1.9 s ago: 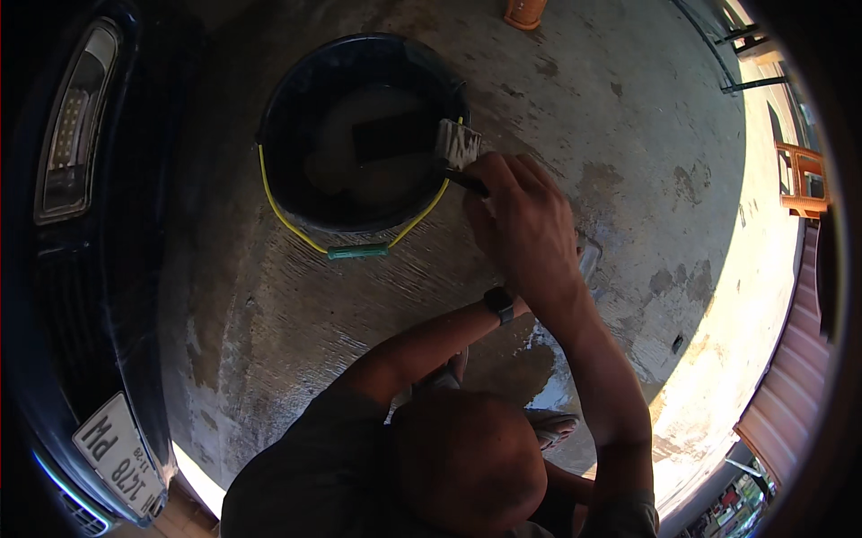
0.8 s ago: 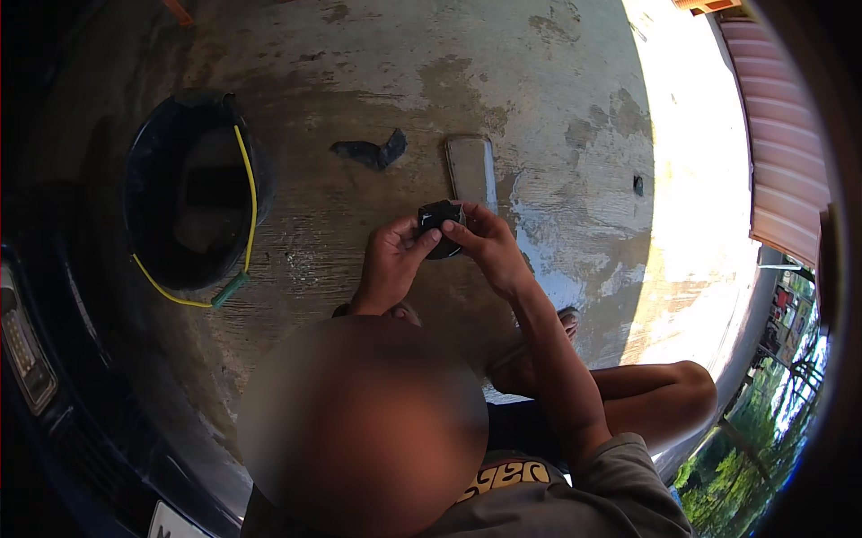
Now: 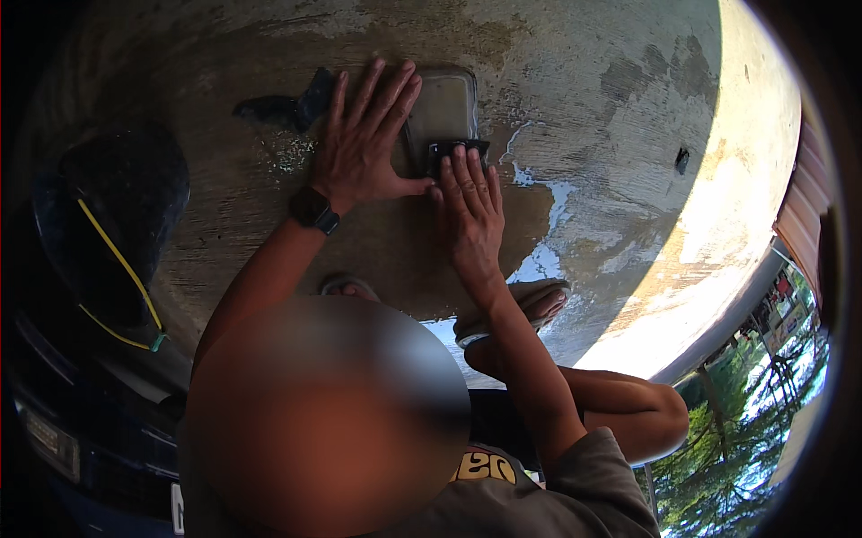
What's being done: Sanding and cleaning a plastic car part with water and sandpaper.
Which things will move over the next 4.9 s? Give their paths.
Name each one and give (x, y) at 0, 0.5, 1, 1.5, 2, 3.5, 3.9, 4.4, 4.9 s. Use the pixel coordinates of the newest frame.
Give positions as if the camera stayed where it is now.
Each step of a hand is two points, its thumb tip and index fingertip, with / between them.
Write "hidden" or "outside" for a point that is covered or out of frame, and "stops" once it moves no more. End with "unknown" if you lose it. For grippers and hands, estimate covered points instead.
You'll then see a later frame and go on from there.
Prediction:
clear plastic lamp lens: (439, 118) (429, 125) (448, 121) (449, 122) (446, 135) (458, 151) (426, 152) (438, 191) (433, 203)
folded black sandpaper piece: (458, 155) (460, 85) (458, 158) (458, 136) (457, 87) (469, 220) (451, 182) (536, 154) (494, 161)
left hand: (429, 178)/(420, 79) (433, 182)/(425, 82) (432, 182)/(425, 80) (432, 178)/(430, 77) (438, 182)/(427, 78) (437, 167)/(424, 72) (411, 173)/(383, 129) (399, 192)/(390, 131) (404, 202)/(389, 150)
right hand: (434, 184)/(443, 151) (432, 135)/(445, 99) (446, 173)/(444, 155) (445, 156)/(445, 138) (452, 145)/(451, 126) (487, 225)/(483, 217) (479, 174)/(463, 176) (565, 158)/(522, 126) (136, 177)/(130, 160)

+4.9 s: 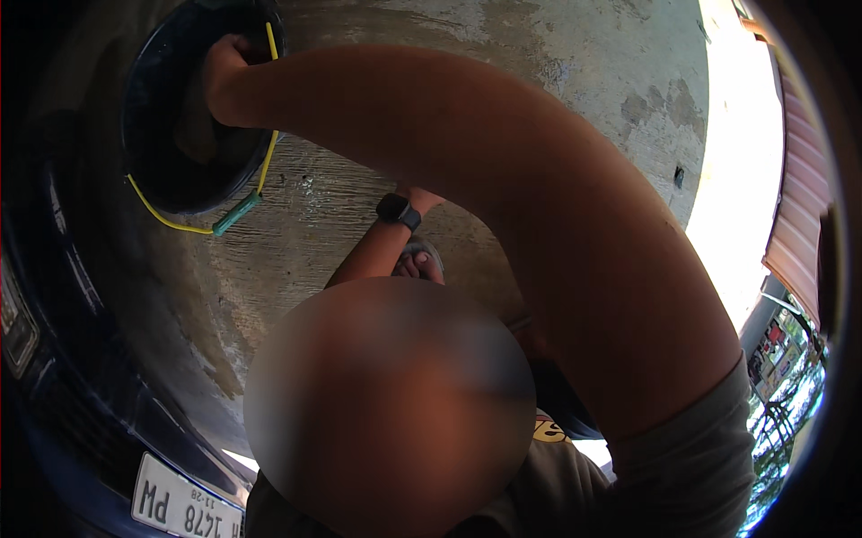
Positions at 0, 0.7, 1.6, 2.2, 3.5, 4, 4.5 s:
clear plastic lamp lens: (504, 170) (498, 182) (493, 205) (494, 222) (484, 208) stops
folded black sandpaper piece: (572, 116) (539, 105) (513, 177) (512, 189) (515, 174) (488, 216) (515, 168)
left hand: (468, 189)/(456, 149) (480, 185)/(473, 176) (472, 185)/(506, 187) (478, 207)/(504, 209) (487, 237)/(487, 207) (469, 229)/(476, 220) (480, 227)/(485, 221)
right hand: (239, 98)/(234, 84) (568, 91)/(544, 85) (502, 194)/(520, 172) (505, 213)/(508, 198) (513, 191)/(517, 178) (492, 227)/(494, 207) (508, 199)/(508, 181)

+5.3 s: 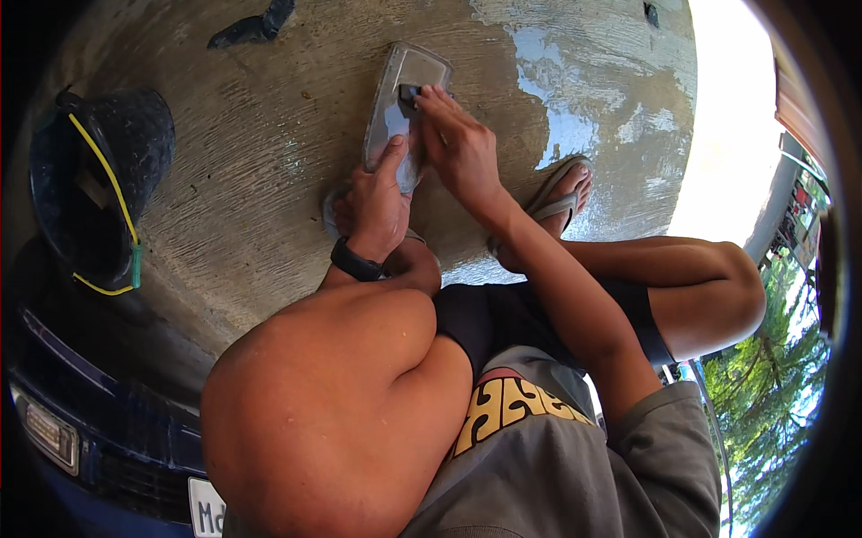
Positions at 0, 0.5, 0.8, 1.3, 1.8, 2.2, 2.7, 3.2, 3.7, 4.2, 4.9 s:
clear plastic lamp lens: (403, 112) (409, 103) (402, 103) (407, 111) (416, 95) (422, 147) (422, 141) (428, 170) (420, 141) (423, 168) (425, 163)
folded black sandpaper piece: (416, 95) (404, 102) (395, 96) (407, 38) (404, 100) (412, 154) (400, 157) (398, 90) (402, 151) (394, 88) (402, 88)
left hand: (397, 140)/(406, 127) (402, 137)/(408, 121) (392, 131)/(410, 120) (379, 117)/(412, 109) (366, 118)/(409, 103) (382, 127)/(445, 141) (380, 144)/(427, 137) (392, 126)/(442, 127) (379, 137)/(423, 124) (391, 130)/(440, 119) (391, 129)/(440, 121)
right hand: (428, 118)/(421, 98) (416, 115)/(409, 85) (415, 110)/(398, 86) (430, 79)/(406, 56) (423, 125)/(403, 102) (435, 183)/(414, 157) (412, 175)/(402, 159) (412, 121)/(406, 110) (413, 148)/(407, 137) (410, 127)/(400, 110) (417, 137)/(404, 116)

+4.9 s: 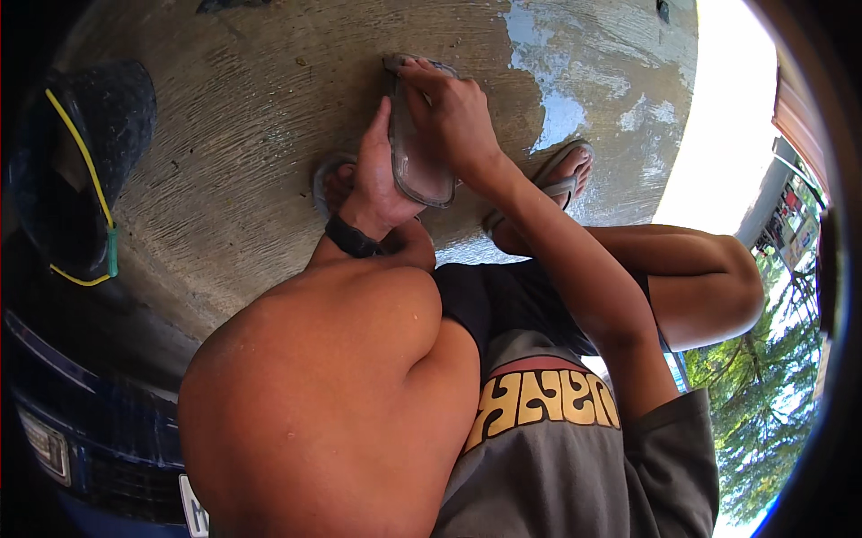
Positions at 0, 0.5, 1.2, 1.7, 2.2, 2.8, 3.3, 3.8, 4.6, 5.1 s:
clear plastic lamp lens: (419, 141) (409, 130) (411, 121) (418, 126) (338, 83) (351, 106) (348, 122) (400, 126) (416, 121) (408, 128)
folded black sandpaper piece: (397, 62) (391, 178) (400, 172) (410, 78) (471, 90) (190, 131) (68, 205) (391, 109) (421, 99) (411, 141)
left hand: (382, 105)/(435, 97) (380, 121)/(441, 131) (369, 109)/(431, 112) (374, 91)/(439, 87) (280, 81)/(377, 63) (326, 121)/(344, 106) (311, 107)/(369, 94) (368, 108)/(425, 109) (381, 110)/(429, 104) (371, 113)/(421, 108)
right hand: (411, 113)/(398, 91) (399, 190)/(389, 167) (414, 178)/(405, 167) (428, 115)/(423, 100) (479, 93)/(475, 86) (47, 134)/(41, 129) (91, 201)/(96, 194) (412, 145)/(392, 128) (415, 156)/(405, 114) (409, 186)/(397, 142)

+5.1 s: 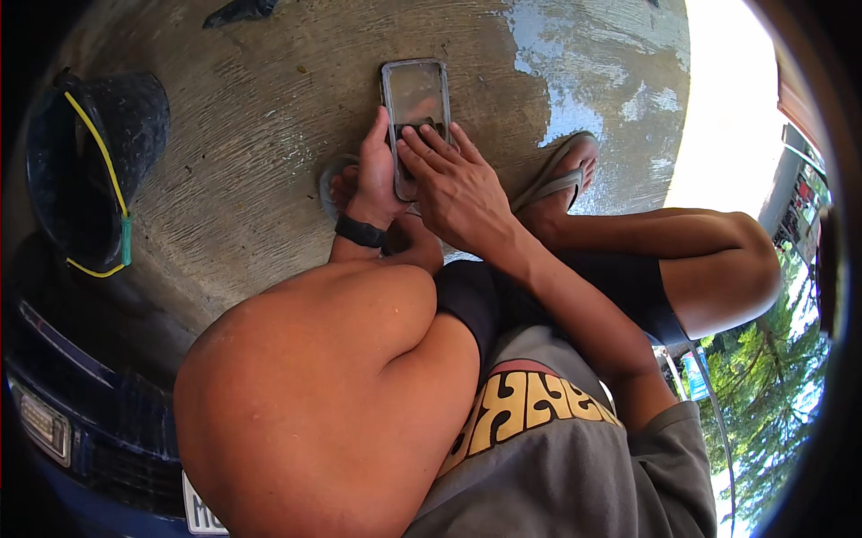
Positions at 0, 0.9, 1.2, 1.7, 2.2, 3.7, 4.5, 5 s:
clear plastic lamp lens: (416, 121) (422, 106) (427, 107) (426, 102) (437, 114) (304, 29) (497, 27) (491, 68)
folded black sandpaper piece: (419, 132) (424, 117) (429, 127) (429, 98) (440, 68) outside outside (495, 51)
left hand: (379, 107)/(429, 101) (382, 98)/(438, 95) (387, 102)/(443, 94) (387, 95)/(441, 91) (395, 90)/(446, 91) (309, 48)/(302, 6) outside/(527, 33) (448, 67)/(494, 60)
right hand: (418, 176)/(405, 133) (385, 196)/(419, 125) (391, 195)/(426, 122) (385, 158)/(423, 92) (399, 127)/(427, 80) outside outside (501, 90)/(494, 52)

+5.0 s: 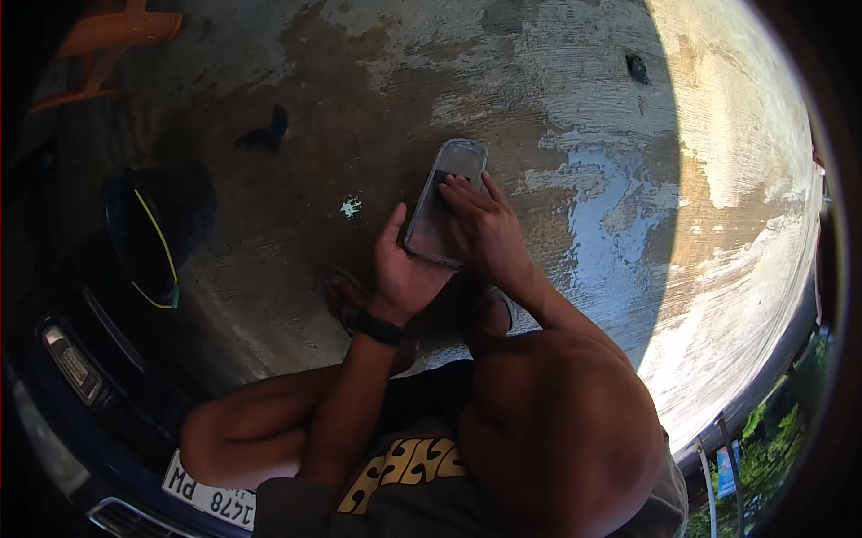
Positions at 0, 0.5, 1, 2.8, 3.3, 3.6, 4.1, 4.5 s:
clear plastic lamp lens: (443, 202) (454, 197) (140, 205) (441, 209) (438, 202) (437, 197) (451, 209) (444, 209)
folded black sandpaper piece: (451, 183) (460, 157) (460, 103) (438, 174) (432, 214) (434, 201) (442, 168) (443, 227)
left hand: (401, 206)/(449, 192) (416, 197)/(455, 177) (137, 221)/(131, 221) (402, 218)/(439, 201) (403, 224)/(432, 212) (411, 219)/(447, 203) stops
right hand: (457, 221)/(449, 184) (474, 182)/(467, 167) (479, 97)/(463, 108) (450, 194)/(435, 171) (424, 271)/(428, 223) (427, 253)/(438, 201) (433, 211)/(436, 180) (446, 210)/(432, 186)

